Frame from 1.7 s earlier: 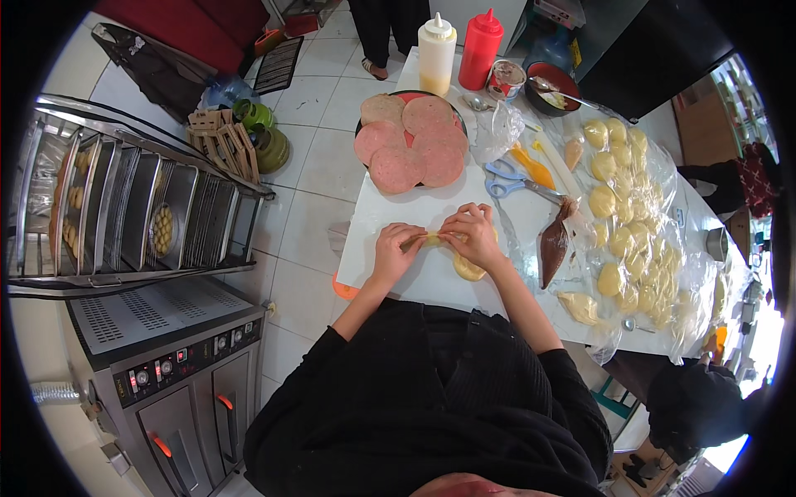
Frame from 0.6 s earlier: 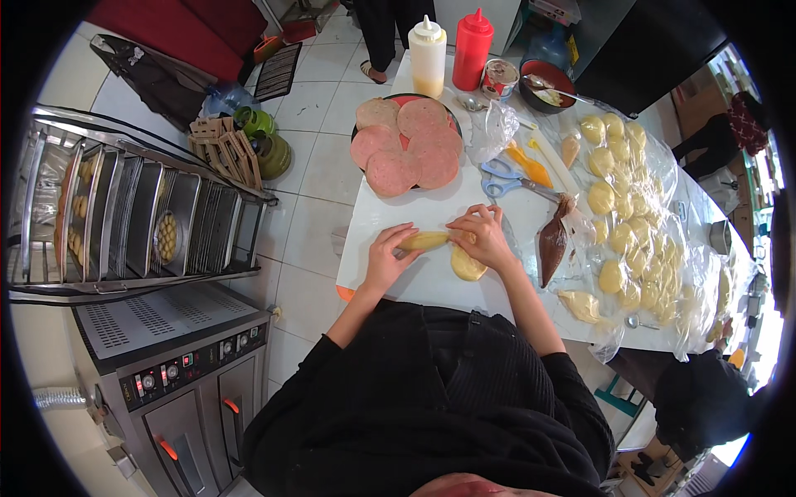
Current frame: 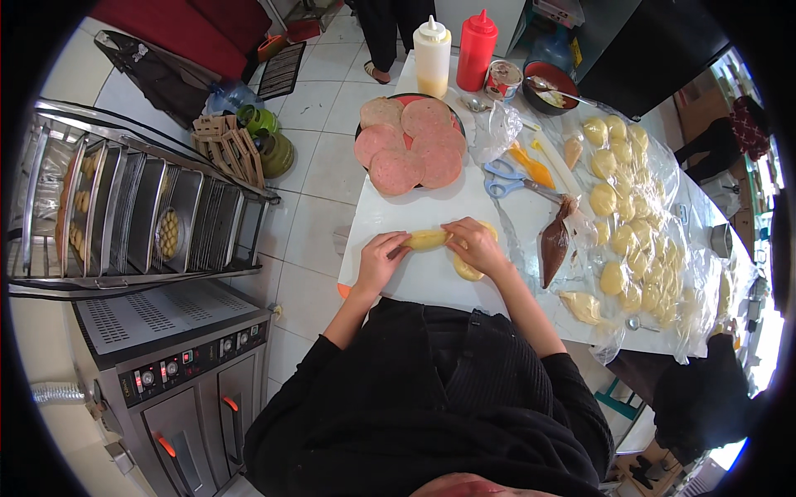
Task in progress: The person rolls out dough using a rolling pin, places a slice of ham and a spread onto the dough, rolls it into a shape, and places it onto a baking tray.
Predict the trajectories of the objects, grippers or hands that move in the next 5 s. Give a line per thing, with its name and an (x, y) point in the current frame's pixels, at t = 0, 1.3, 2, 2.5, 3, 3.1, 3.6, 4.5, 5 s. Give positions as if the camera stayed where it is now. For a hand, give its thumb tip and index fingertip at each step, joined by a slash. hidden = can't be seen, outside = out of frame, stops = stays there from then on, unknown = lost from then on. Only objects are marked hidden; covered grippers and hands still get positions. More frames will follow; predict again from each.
rolled oblong dough piece: (427, 239) (429, 236) (427, 235) (430, 235) (432, 236) (431, 238) (428, 234) (524, 377) (488, 374)
metal baking tray with buns: hidden hidden hidden hidden hidden hidden hidden (424, 286) (431, 314)
left hand: (409, 251)/(408, 234) (422, 241)/(407, 224) (405, 242)/(407, 223) (424, 244)/(422, 219) (428, 252)/(428, 223) (428, 255)/(428, 221) (336, 246)/(332, 236) (413, 273)/(409, 269) (403, 360)/(399, 351)
right hand: (451, 246)/(446, 229) (444, 239)/(450, 223) (455, 233)/(451, 224) (457, 235)/(453, 225) (451, 248)/(444, 223) (445, 252)/(436, 222) (445, 244)/(433, 227) (527, 378)/(523, 362) (491, 372)/(491, 358)

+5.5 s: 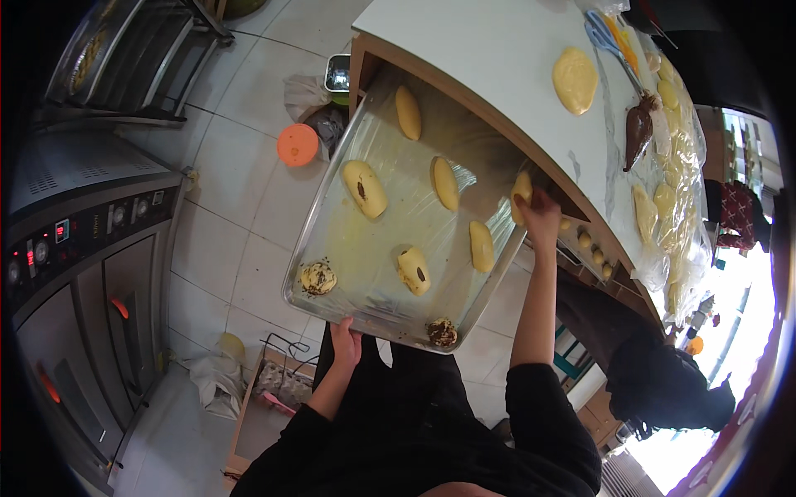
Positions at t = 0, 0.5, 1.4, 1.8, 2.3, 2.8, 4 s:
rolled oblong dough piece: (521, 198) (513, 188) (510, 194) (510, 193) (525, 177) hidden hidden
metal baking tray with buns: (408, 214) (409, 215) (405, 214) (406, 215) (416, 200) (439, 148) (437, 140)
left hand: (349, 318)/(343, 301) (348, 324)/(342, 308) (344, 324)/(339, 311) (345, 323)/(341, 313) (359, 286)/(353, 263) (402, 180)/(397, 172) (526, 117)/(517, 78)
right hand: (516, 197)/(524, 186) (503, 196)/(520, 183) (515, 222)/(510, 174) (514, 224)/(511, 173) (506, 293)/(532, 256) (510, 324)/(544, 295) (543, 76)/(544, 55)

